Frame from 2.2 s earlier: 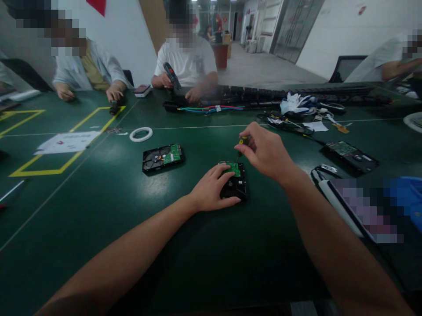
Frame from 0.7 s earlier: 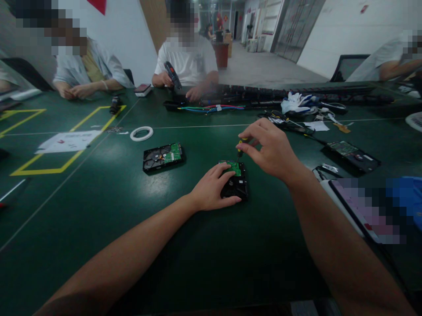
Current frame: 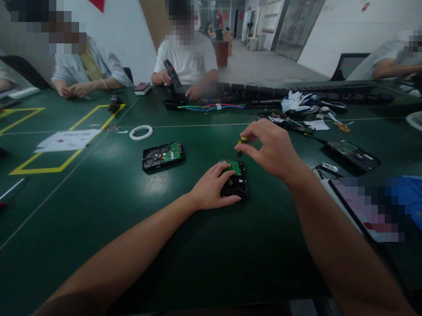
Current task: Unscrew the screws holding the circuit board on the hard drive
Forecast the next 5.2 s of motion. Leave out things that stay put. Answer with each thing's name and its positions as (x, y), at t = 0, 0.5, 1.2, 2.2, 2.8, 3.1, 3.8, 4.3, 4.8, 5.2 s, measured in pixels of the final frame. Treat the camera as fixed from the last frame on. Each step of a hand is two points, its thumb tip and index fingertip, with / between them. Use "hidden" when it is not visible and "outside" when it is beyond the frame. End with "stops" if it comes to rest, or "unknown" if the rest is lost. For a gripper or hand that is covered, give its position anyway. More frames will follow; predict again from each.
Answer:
right hand: (239, 146)/(242, 141) (246, 145)/(236, 140) (240, 146)/(244, 140) (241, 146)/(242, 140) (246, 145)/(236, 139) (245, 145)/(238, 139) (244, 145)/(237, 138) (244, 145)/(238, 139) (242, 141)/(234, 133) (246, 144)/(241, 137)

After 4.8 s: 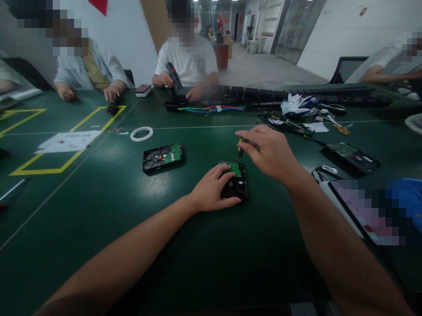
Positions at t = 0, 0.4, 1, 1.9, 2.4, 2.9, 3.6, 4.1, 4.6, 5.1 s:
right hand: (242, 143)/(234, 135) (245, 145)/(240, 139) (243, 142)/(242, 140) (246, 143)/(243, 140) (250, 144)/(243, 141) (247, 144)/(240, 143) (243, 145)/(244, 145) (247, 143)/(240, 142) (246, 144)/(240, 141) (244, 145)/(242, 143)

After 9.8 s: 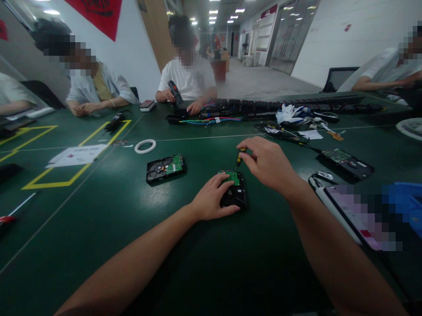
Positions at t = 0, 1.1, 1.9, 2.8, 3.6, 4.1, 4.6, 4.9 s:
right hand: (244, 153)/(237, 150) (241, 153)/(242, 152) (240, 152)/(237, 150) (245, 158)/(232, 157) (240, 154)/(239, 151) (240, 154)/(235, 151) stops

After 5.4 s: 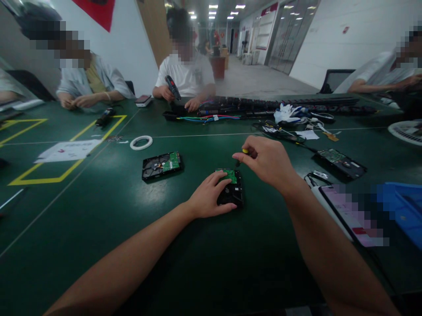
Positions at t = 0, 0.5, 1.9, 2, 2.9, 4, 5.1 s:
right hand: (236, 154)/(245, 154) (229, 155)/(246, 157) (239, 150)/(236, 147) (241, 150)/(237, 146) (244, 152)/(232, 151) (242, 155)/(229, 151) (240, 156)/(234, 150)

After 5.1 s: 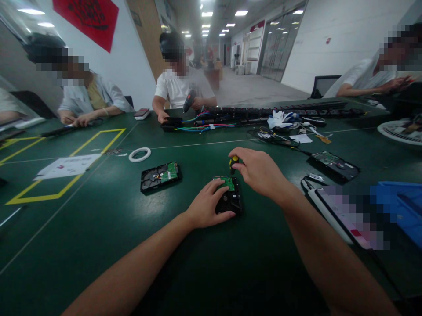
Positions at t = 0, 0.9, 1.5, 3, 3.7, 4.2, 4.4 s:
right hand: (235, 164)/(228, 159) (235, 163)/(227, 159) (233, 162)/(233, 159) (228, 162)/(236, 163) (233, 163)/(231, 160) (232, 163)/(234, 160) (232, 164)/(227, 159)

